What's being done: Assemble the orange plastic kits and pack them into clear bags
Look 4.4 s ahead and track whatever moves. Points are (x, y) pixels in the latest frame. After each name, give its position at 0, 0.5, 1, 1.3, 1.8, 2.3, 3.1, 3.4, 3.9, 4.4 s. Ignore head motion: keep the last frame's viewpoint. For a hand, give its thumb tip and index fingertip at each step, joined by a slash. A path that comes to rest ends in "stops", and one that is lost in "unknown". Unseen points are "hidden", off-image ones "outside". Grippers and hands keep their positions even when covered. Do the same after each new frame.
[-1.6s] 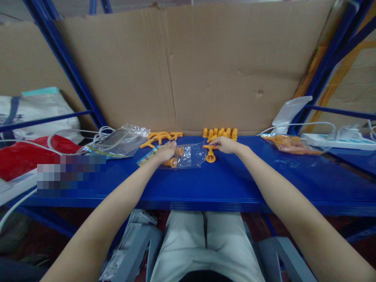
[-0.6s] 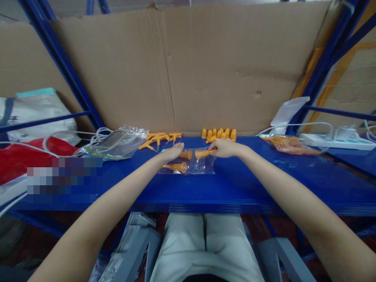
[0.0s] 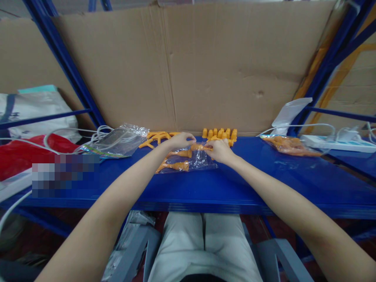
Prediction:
orange plastic T-handle kit: (200, 147) (200, 147) (199, 146) (197, 147) (197, 152) (196, 152) (195, 153) (195, 153) (195, 151) (193, 151)
left hand: (195, 142)/(196, 143) (196, 140)/(197, 142) (199, 139)/(199, 142) (201, 140)/(201, 142) (190, 141)/(193, 142) (184, 144)/(186, 146) (183, 144)/(185, 148) (182, 143)/(184, 147) (182, 140)/(184, 143) (180, 139)/(184, 142)

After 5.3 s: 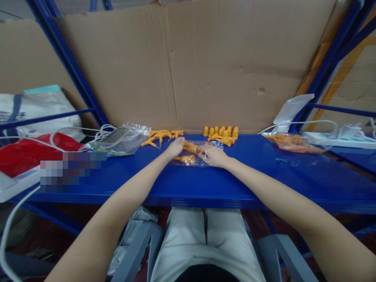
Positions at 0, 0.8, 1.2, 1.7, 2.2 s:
orange plastic T-handle kit: (226, 141) (226, 141) (226, 141) (225, 141) (220, 149)
left hand: (183, 138)/(186, 139) (182, 136)/(185, 137) (188, 142)/(189, 137) (189, 143)/(187, 138) (184, 141)/(183, 137)
right hand: (200, 154)/(196, 151) (198, 156)/(194, 147) (210, 148)/(202, 150) (221, 144)/(219, 144) (221, 149)/(212, 149)

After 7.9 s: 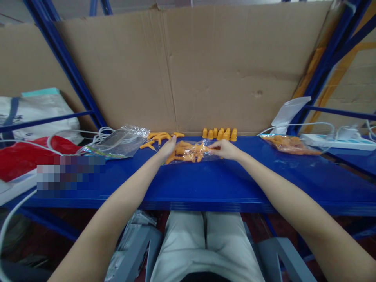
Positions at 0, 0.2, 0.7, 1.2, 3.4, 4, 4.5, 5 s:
clear plastic bag of orange parts: (188, 152) (189, 152) (191, 152) (193, 153) (190, 157) (197, 161) (200, 161) (202, 159)
right hand: (207, 151)/(205, 152) (207, 151)/(204, 152) (206, 152)/(201, 147) (208, 153)/(207, 150) (212, 150)/(214, 152) (212, 145)/(218, 149) stops

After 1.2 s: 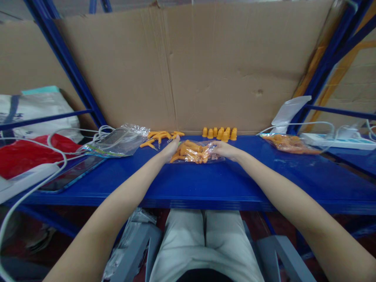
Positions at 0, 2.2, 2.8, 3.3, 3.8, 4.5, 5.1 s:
clear plastic bag of orange parts: (193, 152) (189, 156) (196, 160) (200, 160) (202, 158) stops
right hand: (208, 152)/(206, 149) (211, 149)/(213, 151) (212, 144)/(218, 149) (212, 145)/(216, 146) (214, 146)/(218, 147) (213, 146)/(215, 148) (216, 145)/(214, 144)

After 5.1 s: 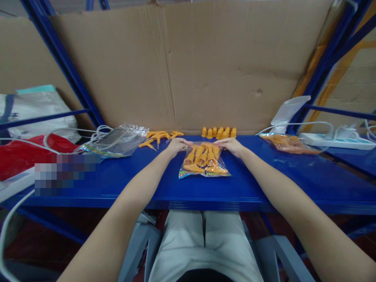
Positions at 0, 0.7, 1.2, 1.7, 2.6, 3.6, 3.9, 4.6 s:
left hand: (191, 147)/(189, 144) (190, 147)/(193, 149) (200, 152)/(205, 146) (204, 153)/(208, 149) (200, 142)/(203, 146) (199, 145)/(197, 149) stops
right hand: (216, 145)/(213, 144) (221, 146)/(218, 147) (212, 149)/(204, 147) (206, 152)/(201, 150) unknown

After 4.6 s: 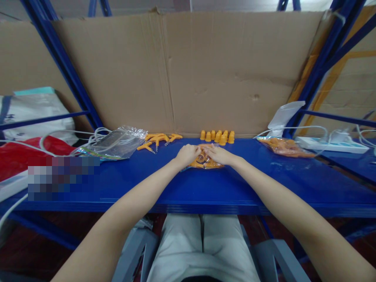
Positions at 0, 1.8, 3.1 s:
left hand: (199, 147)/(196, 153) (203, 151)/(206, 150) (201, 148)/(202, 146)
right hand: (204, 149)/(199, 148) (215, 140)/(215, 149) (209, 153)/(206, 152)

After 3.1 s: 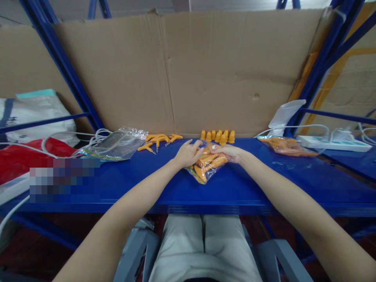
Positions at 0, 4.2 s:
clear plastic bag of orange parts: (207, 163) (274, 139)
right hand: (209, 153)/(206, 152) (268, 139)/(284, 135)

